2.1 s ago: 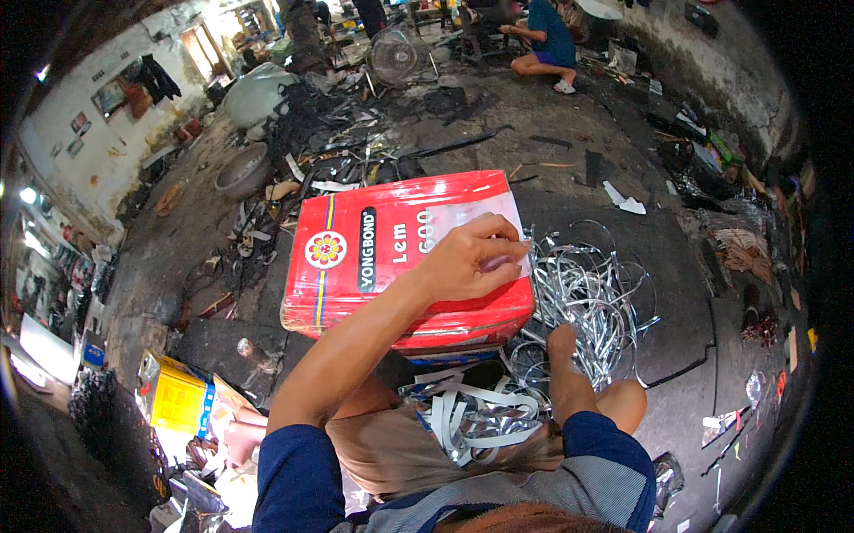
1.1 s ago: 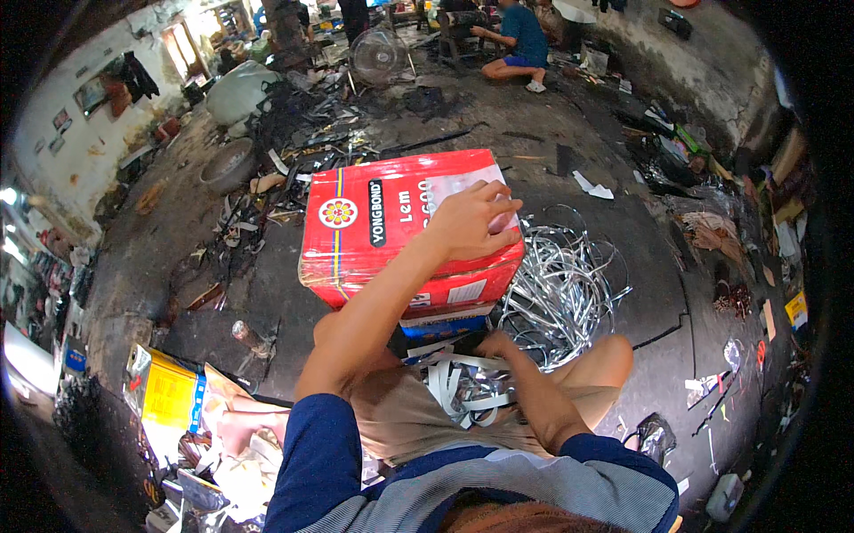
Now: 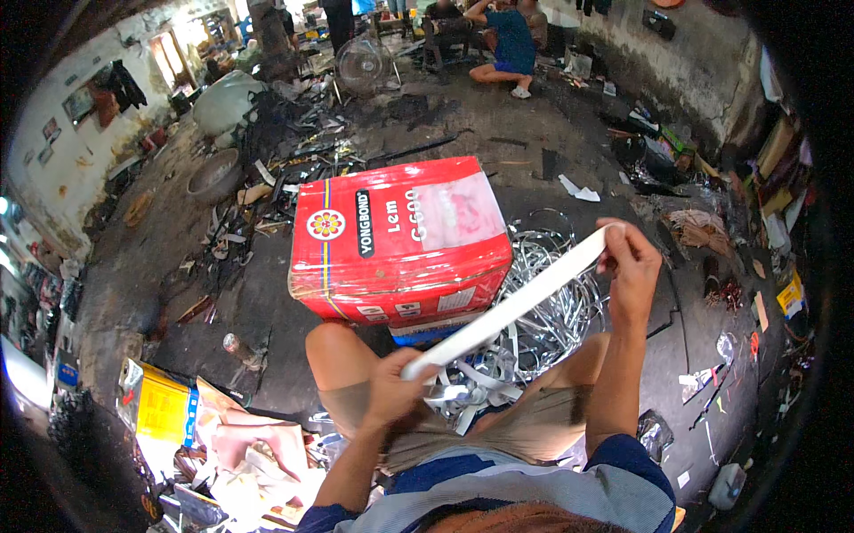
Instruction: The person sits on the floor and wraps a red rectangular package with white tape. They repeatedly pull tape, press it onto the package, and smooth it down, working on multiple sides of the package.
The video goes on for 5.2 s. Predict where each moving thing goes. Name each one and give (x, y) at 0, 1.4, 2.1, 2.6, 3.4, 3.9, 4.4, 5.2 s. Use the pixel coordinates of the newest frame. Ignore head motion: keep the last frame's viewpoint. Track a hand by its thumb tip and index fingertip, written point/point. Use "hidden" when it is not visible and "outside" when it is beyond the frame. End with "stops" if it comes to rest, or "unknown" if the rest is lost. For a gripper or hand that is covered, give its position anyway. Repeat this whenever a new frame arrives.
white and silver tape strip: (514, 305) (365, 238) (366, 239) (367, 238) (375, 235) (384, 243) (479, 263) (497, 268)
left hand: (432, 366)/(429, 363) (474, 227)/(472, 219) (469, 222)/(465, 220) (479, 216)/(477, 212) (492, 209)/(490, 207) (488, 215)/(488, 214) (478, 213)/(478, 210) (482, 219)/(493, 211)
right hand: (609, 229)/(596, 228) (488, 228)/(491, 222) (486, 221)/(489, 216) (493, 198)/(500, 213) (495, 174)/(502, 194) (488, 268)/(488, 274) (494, 306)/(499, 308) (525, 310)/(526, 314)

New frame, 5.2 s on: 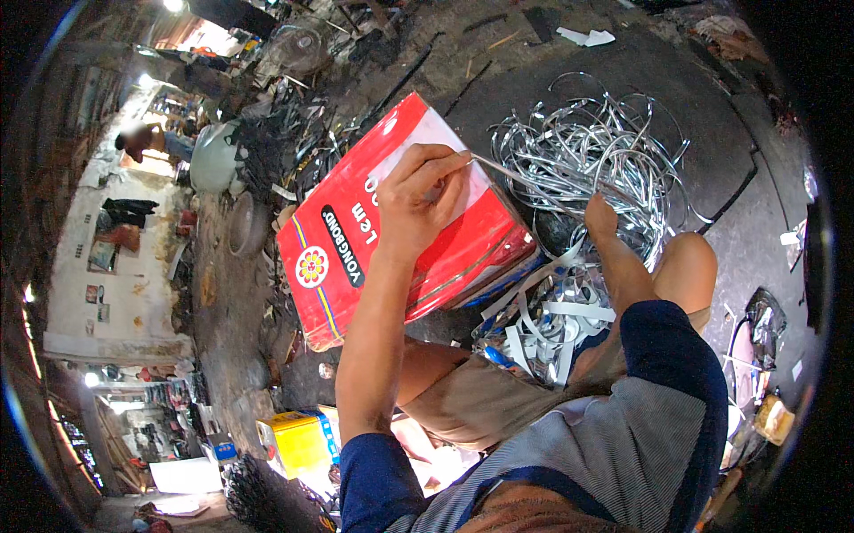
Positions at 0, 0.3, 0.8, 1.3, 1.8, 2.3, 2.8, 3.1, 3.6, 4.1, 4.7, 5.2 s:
white and silver tape strip: hidden hidden hidden hidden (509, 337) (352, 254) (340, 272) (333, 280) (355, 259) (350, 279) (350, 274) (351, 263)
left hand: (459, 171)/(465, 155) (474, 198)/(469, 160) (492, 202)/(468, 139) (486, 192)/(474, 131) (494, 345)/(488, 326) (302, 279)/(291, 271) (411, 219)/(405, 206) (382, 223)/(379, 196) (442, 181)/(429, 152) (450, 191)/(442, 180) (437, 187)/(434, 184) (449, 175)/(444, 171)
right hand: (594, 202)/(597, 204) (598, 199)/(601, 205) (605, 202)/(608, 206) (561, 279)/(562, 274) (529, 336)/(534, 319) (448, 173)/(456, 165) (452, 163)/(454, 154) (457, 168)/(454, 154) (448, 180)/(448, 156) (462, 188)/(470, 172) (455, 176)/(457, 161) (456, 139)/(479, 143)

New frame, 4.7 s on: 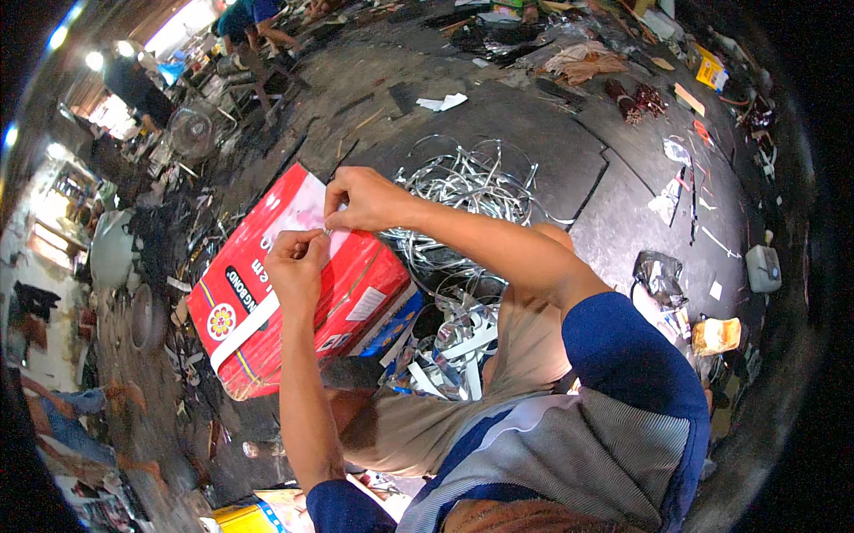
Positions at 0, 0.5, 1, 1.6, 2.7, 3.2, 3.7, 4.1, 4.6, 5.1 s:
white and silver tape strip: (256, 320) (256, 312) (269, 306) (286, 296) (402, 234) (436, 228) hidden hidden hidden hidden
white and silver tape strip: hidden hidden hidden hidden hidden hidden hidden hidden (440, 376) (305, 365)
left hand: (320, 236)/(317, 234) (328, 222)/(325, 221) (343, 204)/(341, 202) (341, 210)/(339, 207) (340, 215)/(341, 203) (347, 221)/(348, 201) (350, 220)/(344, 197) (452, 324)/(442, 298) (428, 358)/(417, 358) (174, 387)/(195, 394)
right hand: (333, 223)/(334, 211) (332, 193)/(350, 196) (362, 173)/(369, 200) (364, 203)/(369, 210) (445, 258)/(450, 255) (467, 250)/(471, 250) (441, 300)/(450, 296) (455, 381)/(454, 372) (453, 362)/(418, 329) (441, 337)/(444, 336)

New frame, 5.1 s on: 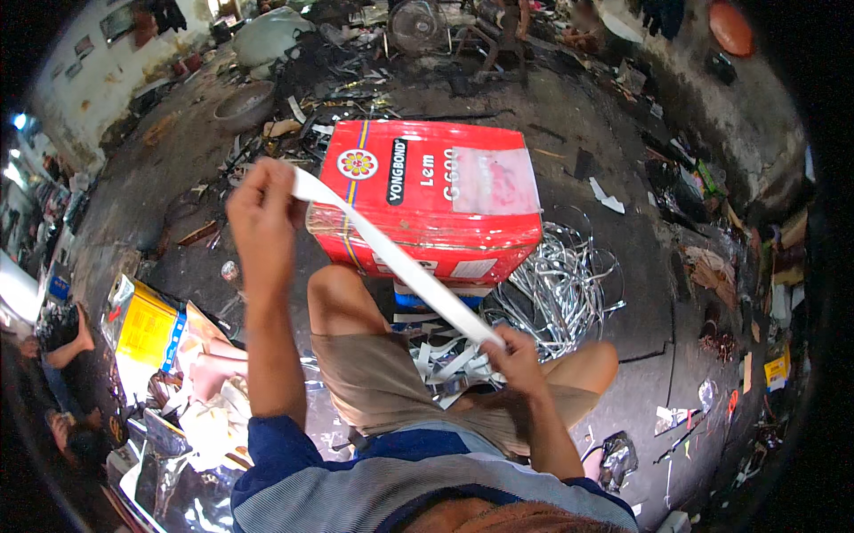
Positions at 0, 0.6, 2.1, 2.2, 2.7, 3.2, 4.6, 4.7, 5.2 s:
white and silver tape strip: (398, 261) (384, 189) (390, 190) (391, 191) (401, 185) (404, 185) (507, 258) (510, 258) hidden
left hand: (288, 162)/(296, 186) (480, 178)/(482, 148) (509, 194)/(504, 190) (509, 193)/(505, 189) (523, 194)/(522, 191) (525, 191)/(524, 188) (513, 201)/(529, 194) (515, 203)/(530, 195) (527, 204)/(542, 192)
right hand: (485, 342)/(485, 344) (506, 188)/(513, 176) (522, 194)/(532, 185) (522, 187)/(533, 187) (536, 188)/(532, 209) (532, 156)/(534, 174) (513, 303)/(516, 304) (516, 304)/(519, 306) (539, 297)/(536, 304)

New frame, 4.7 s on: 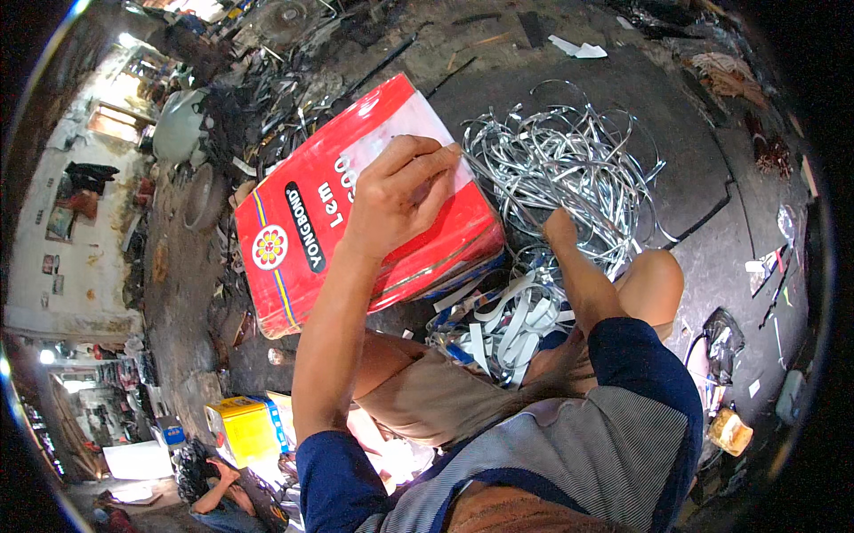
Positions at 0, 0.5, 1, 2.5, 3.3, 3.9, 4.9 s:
white and silver tape strip: hidden hidden hidden (308, 241) (313, 236) (315, 239) (326, 237)
left hand: (445, 174)/(456, 151) (460, 165)/(469, 136) (490, 239)/(507, 202) (421, 169)/(412, 148) (438, 172)/(428, 163) (430, 167)/(424, 164) (454, 147)/(451, 147)
right hand: (551, 220)/(555, 219) (571, 199)/(571, 206) (496, 298)/(497, 291) (439, 165)/(434, 143) (456, 161)/(453, 149) (450, 149)/(465, 140) (461, 83)/(472, 125)

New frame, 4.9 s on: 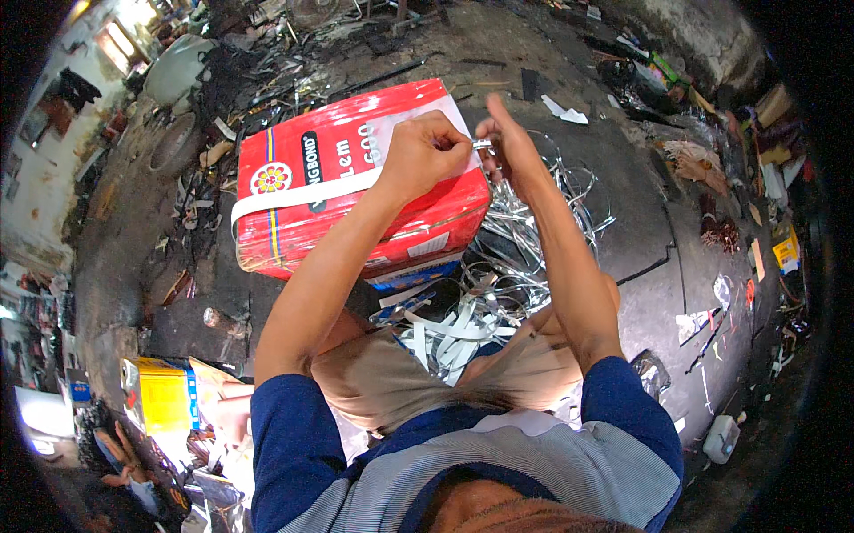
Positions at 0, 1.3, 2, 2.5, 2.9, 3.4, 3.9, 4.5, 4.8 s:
white and silver tape strip: (327, 189) (476, 205) (486, 214) hidden hidden hidden hidden hidden hidden
shiny silver tape strip: hidden hidden hidden hidden hidden (464, 332) (622, 254) hidden hidden
white and silver tape strip: hidden hidden hidden hidden hidden hidden hidden (475, 348) (491, 326)
left hand: (464, 146)/(461, 145) (461, 151)/(463, 149) (457, 185)/(467, 147) (459, 171)/(469, 129) (469, 323)/(472, 298) (435, 340)/(433, 326) (438, 327)/(431, 315) (480, 359)/(483, 356) (450, 354)/(451, 350)
right hand: (484, 101)/(479, 136) (492, 248)/(497, 250) (512, 250)/(512, 253) (447, 294)/(450, 289) (427, 356)/(430, 350) (491, 353)/(490, 332) (622, 160)/(637, 150) (469, 342)/(469, 336) (520, 335)/(523, 323)

